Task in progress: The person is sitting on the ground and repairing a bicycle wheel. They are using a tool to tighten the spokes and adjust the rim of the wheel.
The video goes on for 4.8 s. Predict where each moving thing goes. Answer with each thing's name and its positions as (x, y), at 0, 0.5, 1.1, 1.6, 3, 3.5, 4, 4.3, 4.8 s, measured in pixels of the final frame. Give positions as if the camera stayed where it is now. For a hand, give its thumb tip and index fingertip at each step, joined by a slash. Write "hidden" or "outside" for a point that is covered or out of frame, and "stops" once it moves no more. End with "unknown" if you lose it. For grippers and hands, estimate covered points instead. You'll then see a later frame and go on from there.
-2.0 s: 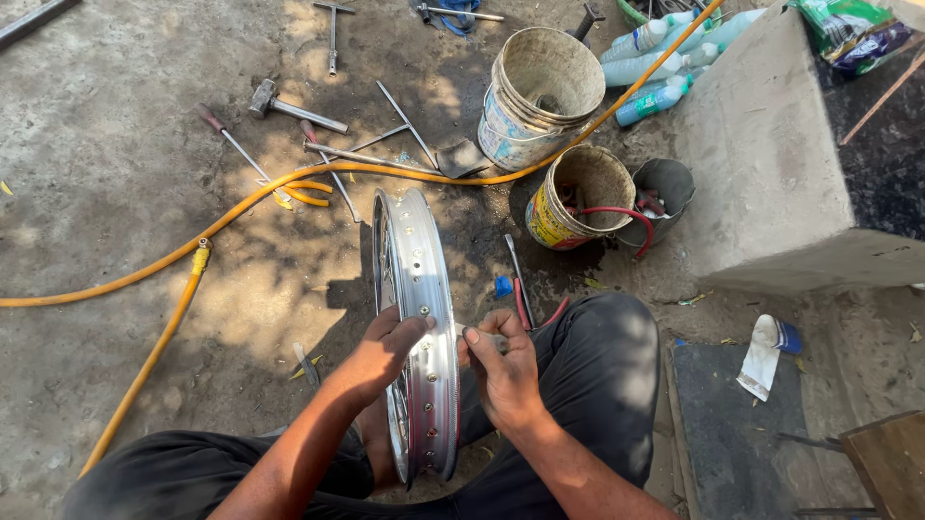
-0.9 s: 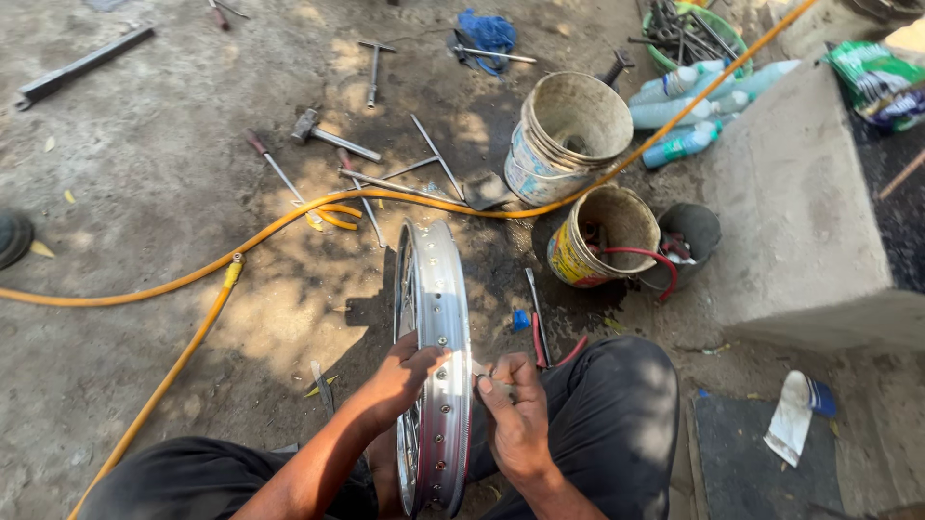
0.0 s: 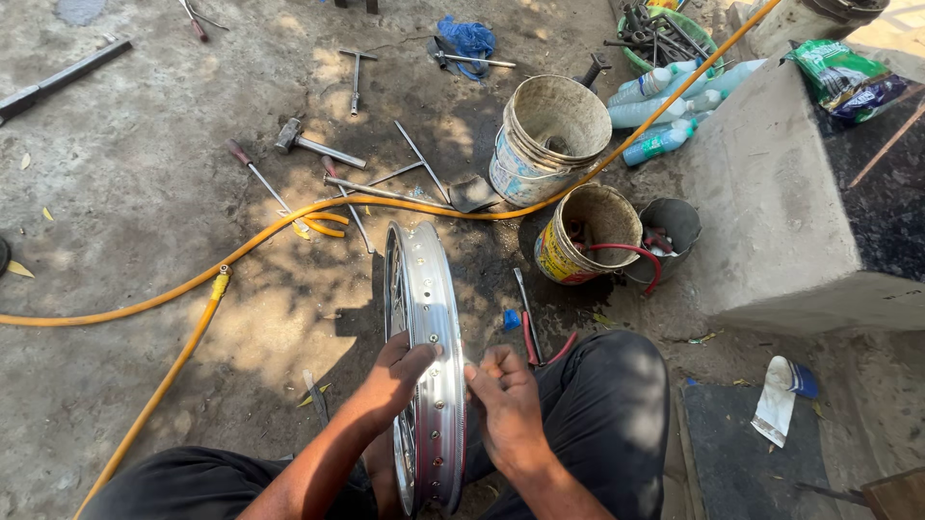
small metal spoke wrench: (485, 351) (485, 339) (481, 342) (477, 345) (474, 339) (466, 357) (462, 349) stops
right hand: (472, 364)/(488, 365) (479, 332)/(488, 334) (449, 287)/(445, 295) (485, 336)/(492, 338) (436, 355)/(446, 322) (436, 368)/(437, 339) (433, 362)/(433, 335) stops

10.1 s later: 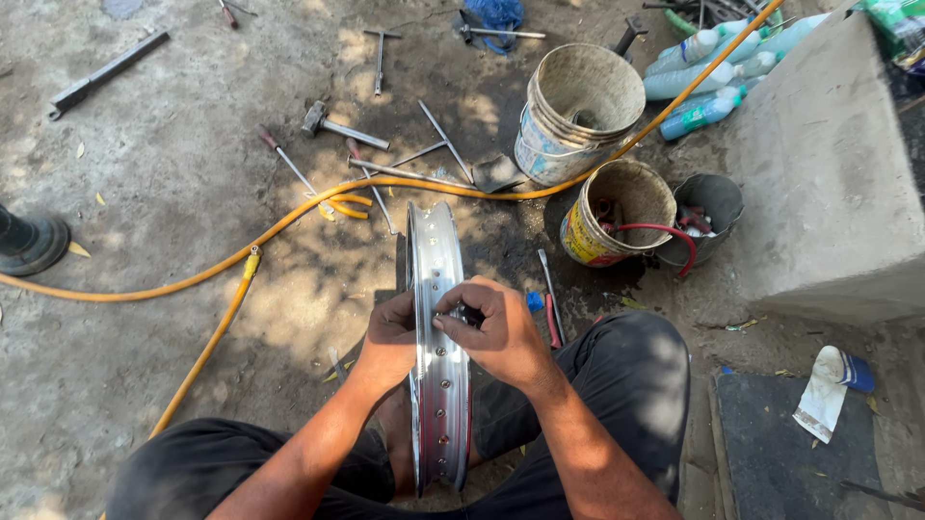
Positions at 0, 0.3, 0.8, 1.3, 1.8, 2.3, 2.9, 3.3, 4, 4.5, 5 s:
small metal spoke wrench: (471, 315) (470, 312) (472, 315) (468, 315) (467, 315) (474, 318) (462, 327) (458, 325) hidden hidden (518, 251)
left hand: (442, 328)/(444, 309) (442, 325)/(445, 309) (442, 333)/(454, 313) (439, 330)/(451, 315) (440, 334)/(451, 325) (445, 334)/(449, 336) (444, 335)/(448, 336) (442, 334)/(451, 336) (404, 313)/(418, 332) (431, 345)/(441, 343) (433, 354)/(436, 358)
right hand: (435, 325)/(440, 311) (439, 324)/(443, 307) (443, 325)/(445, 307) (439, 327)/(439, 315) (437, 327)/(438, 313) (439, 333)/(445, 312) (436, 328)/(436, 312) (422, 324)/(426, 312) (500, 307)/(509, 307) (505, 292)/(516, 303) (513, 247)/(509, 250)

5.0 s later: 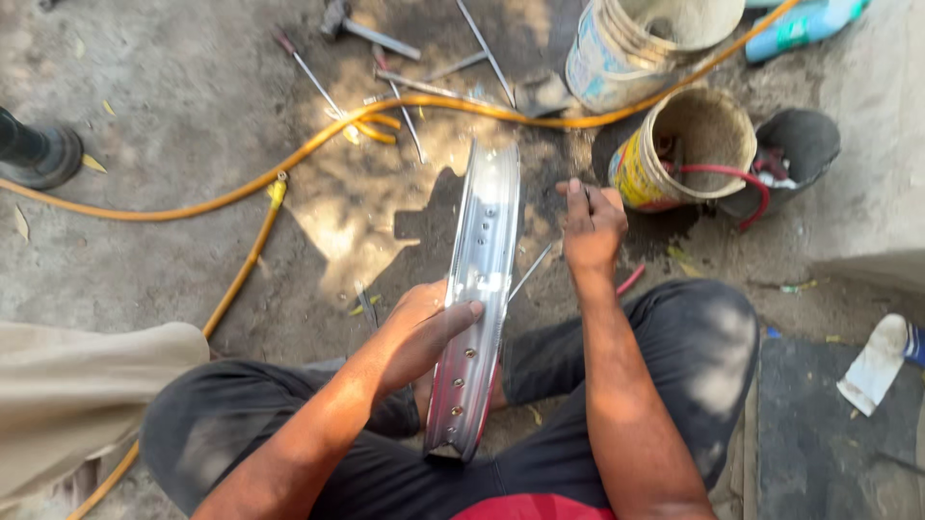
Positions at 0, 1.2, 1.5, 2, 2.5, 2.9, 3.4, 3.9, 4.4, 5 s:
chrome spoked wheel rim: (476, 296) (430, 281) (432, 293) (421, 297) (422, 299) (424, 304) (425, 287) (430, 280) (437, 277) (442, 269)
small metal spoke wrench: (578, 189) (463, 275) (479, 259) (474, 244) hidden hidden hidden (469, 303) (483, 201) (463, 285)
left hand: (478, 304)/(479, 306) (423, 243)/(427, 244) (430, 244)/(442, 250) (417, 239)/(434, 243) (427, 244)/(435, 256) (429, 247)/(445, 253) (428, 238)/(436, 252) (426, 237)/(440, 245) (431, 235)/(443, 246) (432, 234)/(439, 238)
right hand: (575, 185)/(566, 187) (463, 276)/(469, 270) (482, 248)/(487, 247) (476, 232)/(487, 233) (467, 290)/(462, 291) (479, 197)/(468, 202) (462, 298)/(473, 297) (447, 302)/(459, 304) (479, 196)/(487, 185) (462, 296)/(470, 294)

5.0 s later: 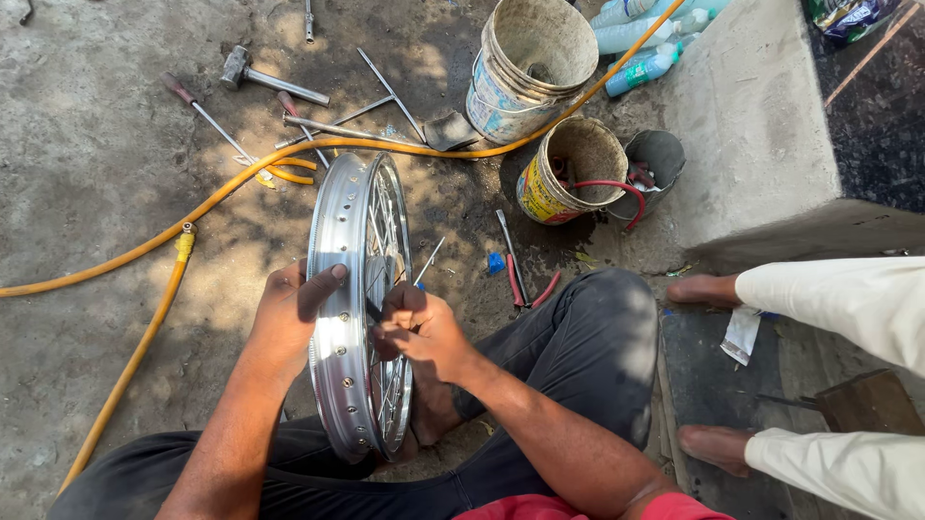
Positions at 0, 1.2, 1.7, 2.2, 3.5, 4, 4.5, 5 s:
chrome spoked wheel rim: (360, 306) (349, 312) (351, 321) (352, 329) (413, 348) (408, 332) (397, 337) (395, 333)
small metal spoke wrench: (384, 318) (380, 327) (397, 279) (387, 234) (468, 410) (466, 215) (450, 222) (404, 215)
left hand: (343, 273)/(352, 277) (331, 274)/(351, 277) (342, 274)/(355, 286) (342, 282)/(360, 279) (392, 251)/(397, 242) (394, 235)/(382, 247) (382, 243)/(384, 239) (382, 254)/(387, 247)
right hand: (385, 330)/(393, 325) (373, 331)/(376, 322) (398, 273)/(410, 272) (379, 239)/(382, 247) (438, 419)/(441, 419) (437, 206)/(455, 228) (422, 220)/(436, 230) (379, 226)/(390, 222)

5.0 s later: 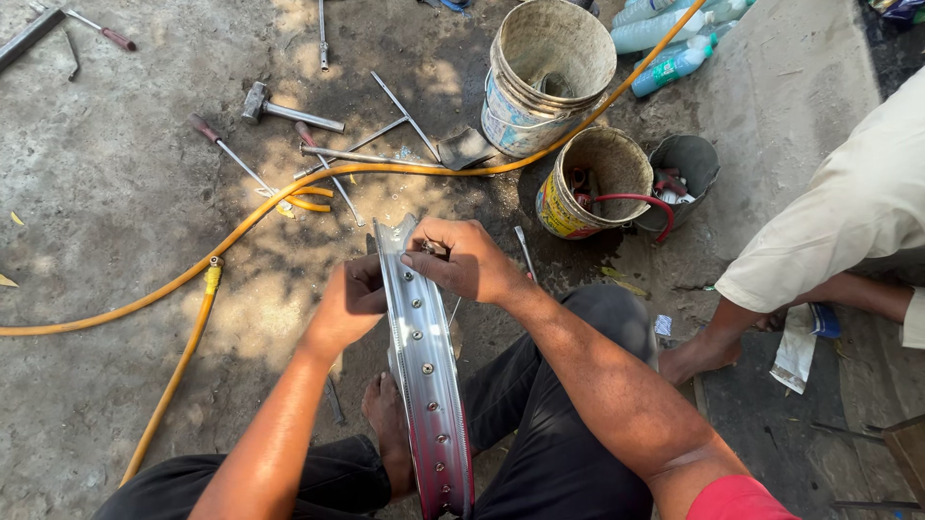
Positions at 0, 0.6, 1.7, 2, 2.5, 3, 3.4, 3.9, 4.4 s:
left hand: (411, 287)/(416, 279) (414, 279)/(414, 273) (411, 283)/(415, 268) (419, 280)/(424, 267) (417, 267)/(418, 263) (419, 279)/(420, 270) stops

